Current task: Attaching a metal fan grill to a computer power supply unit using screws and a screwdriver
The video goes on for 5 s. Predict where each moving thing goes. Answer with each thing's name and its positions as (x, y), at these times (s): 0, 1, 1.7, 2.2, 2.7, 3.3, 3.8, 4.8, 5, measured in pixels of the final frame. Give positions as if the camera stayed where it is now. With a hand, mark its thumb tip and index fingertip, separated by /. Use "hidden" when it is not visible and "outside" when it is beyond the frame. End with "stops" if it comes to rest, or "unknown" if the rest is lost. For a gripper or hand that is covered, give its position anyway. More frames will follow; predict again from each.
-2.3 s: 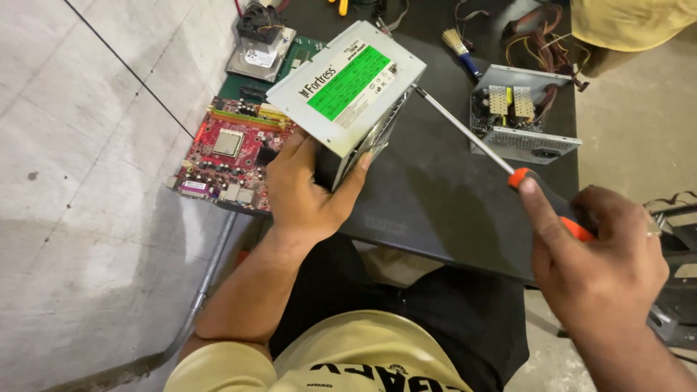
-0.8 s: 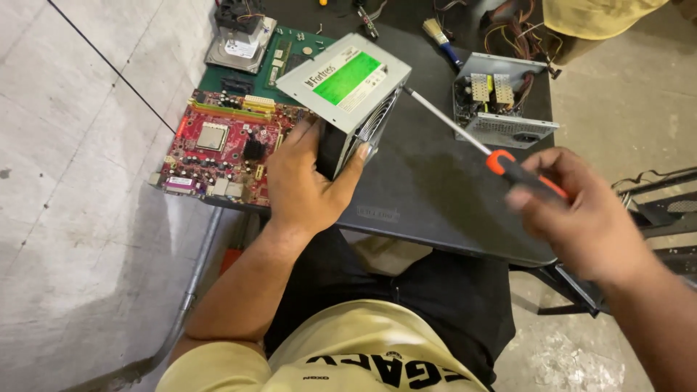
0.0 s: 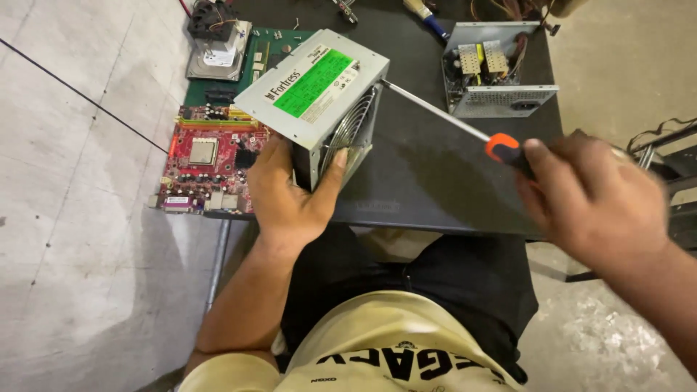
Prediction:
grey power supply cover with fan and wire grill: (316, 100) (339, 112) (277, 128) (274, 135) (147, 173) (122, 171) (244, 68) outside outside
orange and black screwdriver: (499, 146) (503, 157) (443, 168) (427, 161) (429, 155) stops
left hand: (341, 155)/(312, 135) (361, 166)/(339, 144) (262, 145)/(260, 129) (259, 165)/(257, 136) (148, 186)/(68, 182) (127, 219)/(40, 187) (233, 101)/(188, 74) outside outside
right hand: (524, 168)/(535, 143) (517, 173)/(512, 163) (454, 176)/(456, 162) (431, 169)/(429, 146) (358, 135)/(361, 131) (330, 94)/(328, 94) (419, 5)/(422, 1) outside outside

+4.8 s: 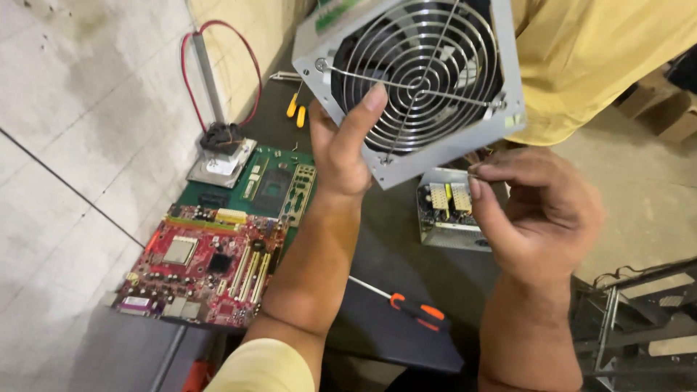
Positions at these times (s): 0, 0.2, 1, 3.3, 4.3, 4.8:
grey power supply cover with fan and wire grill: (412, 78) (410, 82) (412, 96) (266, 76) (274, 104) (276, 104)
small silver screw: (472, 172) (463, 176) (414, 182) (319, 141) (339, 141) (342, 141)
left hand: (380, 94)/(374, 65) (379, 93)/(371, 77) (426, 124)/(406, 106) (287, 111)/(233, 96) (315, 98)/(253, 74) (324, 95)/(277, 91)
right hand: (473, 177)/(486, 174) (462, 183)/(475, 181) (419, 179)/(426, 179) unknown

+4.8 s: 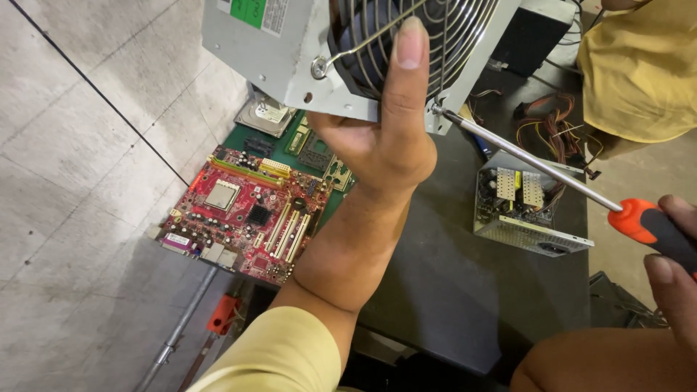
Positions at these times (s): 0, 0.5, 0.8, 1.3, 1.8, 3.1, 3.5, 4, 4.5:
grey power supply cover with fan and wire grill: (359, 46) (423, 42) (529, 60) (603, 63) (618, 80) (663, 102) (671, 119) (602, 88) (612, 110)
orange and black screwdriver: hidden (609, 213) (572, 272) (566, 290) (558, 292) (555, 303) (556, 302) (477, 300) (454, 274)
small silver screw: (436, 109) (450, 101) hidden hidden hidden hidden hidden (522, 158) (503, 181)
left hand: (426, 41)/(365, 26) (460, 31)/(442, 12) (552, 77)/(527, 31) (607, 122)/(599, 67) (618, 138)/(612, 98) (623, 165)/(643, 123) (610, 195)/(612, 151) (589, 68)/(568, 69) (565, 73)/(531, 56)

